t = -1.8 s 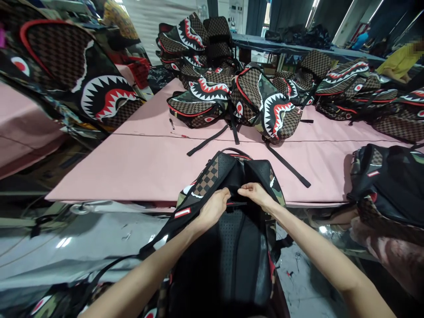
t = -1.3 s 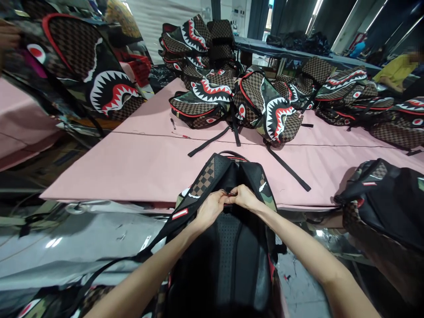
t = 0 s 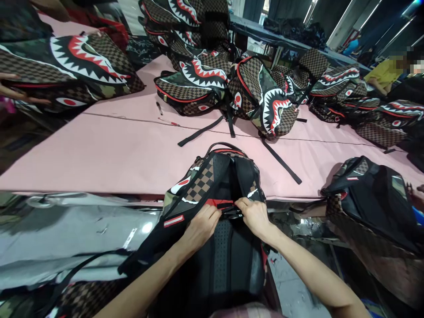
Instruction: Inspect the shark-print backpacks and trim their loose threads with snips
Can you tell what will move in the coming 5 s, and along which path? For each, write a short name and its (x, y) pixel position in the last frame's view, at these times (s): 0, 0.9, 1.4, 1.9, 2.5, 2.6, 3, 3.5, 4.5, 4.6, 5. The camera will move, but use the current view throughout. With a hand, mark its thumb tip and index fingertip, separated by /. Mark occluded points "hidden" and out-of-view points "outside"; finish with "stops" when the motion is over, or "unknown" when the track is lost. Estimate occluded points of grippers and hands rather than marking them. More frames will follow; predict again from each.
shark-print checkered backpack: (219, 234) (215, 226) (215, 225) (216, 225) (215, 227) (216, 228) (216, 228) (219, 231) (215, 229) (215, 228) (216, 232)
left hand: (218, 215)/(221, 216) (216, 214)/(226, 211) (217, 214)/(226, 210) (217, 213)/(226, 209) (219, 211)/(226, 210) (219, 211)/(226, 209) (220, 204)/(226, 202) (226, 200)/(231, 202) (223, 198)/(222, 201) (222, 196)/(223, 199) (219, 208)/(216, 215)
right hand: (243, 212)/(231, 205) (237, 203)/(237, 203) (238, 202)/(236, 200) (236, 202)/(234, 200) (238, 202)/(237, 202) (236, 202)/(235, 202) (240, 200)/(240, 201) (242, 201)/(242, 203) (235, 198)/(235, 199) stops

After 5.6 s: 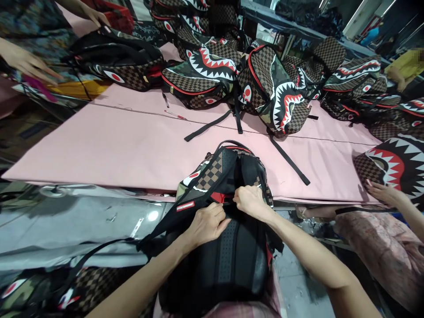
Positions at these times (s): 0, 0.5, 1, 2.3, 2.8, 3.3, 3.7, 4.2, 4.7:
shark-print checkered backpack: (220, 231) (220, 232) (221, 235) (220, 229) (227, 243) (241, 242) (236, 241) (238, 241) (241, 246)
small black thread snips: hidden hidden hidden (309, 243) (332, 252) (335, 260) (355, 272) (353, 269) (339, 286)
right hand: (237, 199)/(238, 200) (236, 200)/(237, 200) (236, 196)/(235, 197) (300, 235)/(288, 236) (323, 243)/(313, 243) (323, 257)/(307, 251) (330, 262)/(324, 255) (337, 260)/(320, 260) (330, 273)/(319, 269)

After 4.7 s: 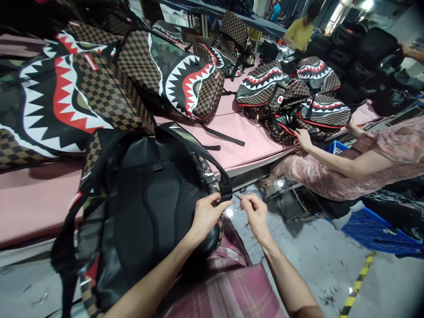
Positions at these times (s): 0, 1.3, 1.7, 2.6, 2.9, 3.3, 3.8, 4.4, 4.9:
small black thread snips: (252, 204) (245, 208) (241, 207) (226, 207) (240, 198) (226, 191) (229, 184) (229, 195) (227, 196)
left hand: (230, 201)/(220, 209) (215, 213)/(219, 206) (205, 205)/(217, 204) (204, 206)/(212, 205) (209, 210)/(218, 203) (212, 215)/(202, 209) (214, 205)/(212, 197) (219, 202)/(216, 198) (219, 201)/(215, 198)
right hand: (243, 199)/(238, 201) (235, 205)/(232, 196) (229, 211)/(229, 202) (224, 210)/(224, 206) (234, 200)/(233, 197) (213, 194)/(218, 199) (218, 184)/(223, 191) (228, 197)/(228, 192) (230, 201)/(229, 196)

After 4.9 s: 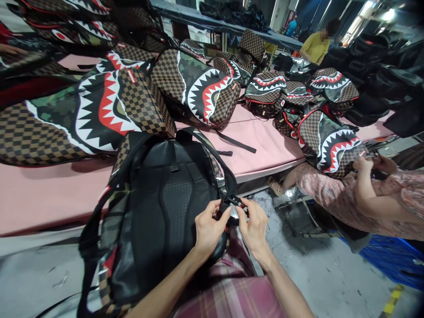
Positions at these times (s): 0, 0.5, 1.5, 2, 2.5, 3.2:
shark-print checkered backpack: (164, 215) (164, 215) (166, 215) (159, 207) (163, 209) (177, 206)
small black thread snips: (237, 202) (236, 201) (258, 197) (268, 235) (273, 209) (251, 202)
left hand: (229, 207)/(225, 203) (228, 209)/(227, 204) (227, 201)/(229, 204) (222, 180)/(222, 175) (215, 192)/(216, 187) (79, 256)/(79, 254)
right hand: (240, 208)/(239, 202) (241, 208)/(240, 201) (248, 201)/(247, 195) (264, 234)/(262, 236) (261, 213)/(254, 210) (239, 206)/(242, 201)

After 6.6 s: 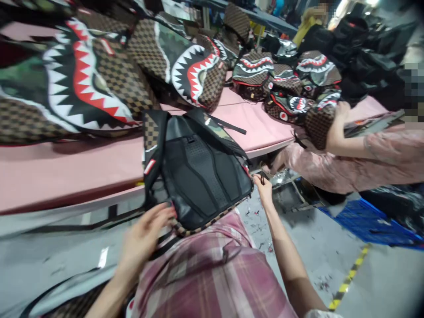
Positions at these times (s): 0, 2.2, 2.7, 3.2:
shark-print checkered backpack with open red-lined top: (73, 88) (73, 88) (69, 102) (208, 145)
right hand: (256, 178)/(254, 177) (189, 116)/(197, 124) (133, 81)/(145, 89) (235, 154)/(239, 158)

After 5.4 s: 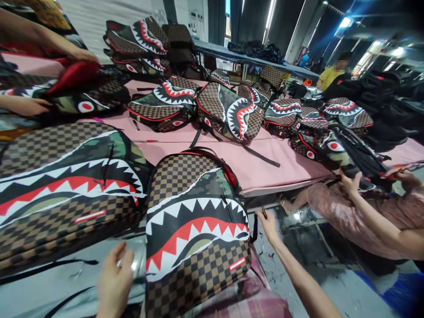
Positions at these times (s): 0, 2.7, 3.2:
right hand: (254, 211)/(252, 215) (126, 124)/(125, 121) (142, 125)/(141, 127)

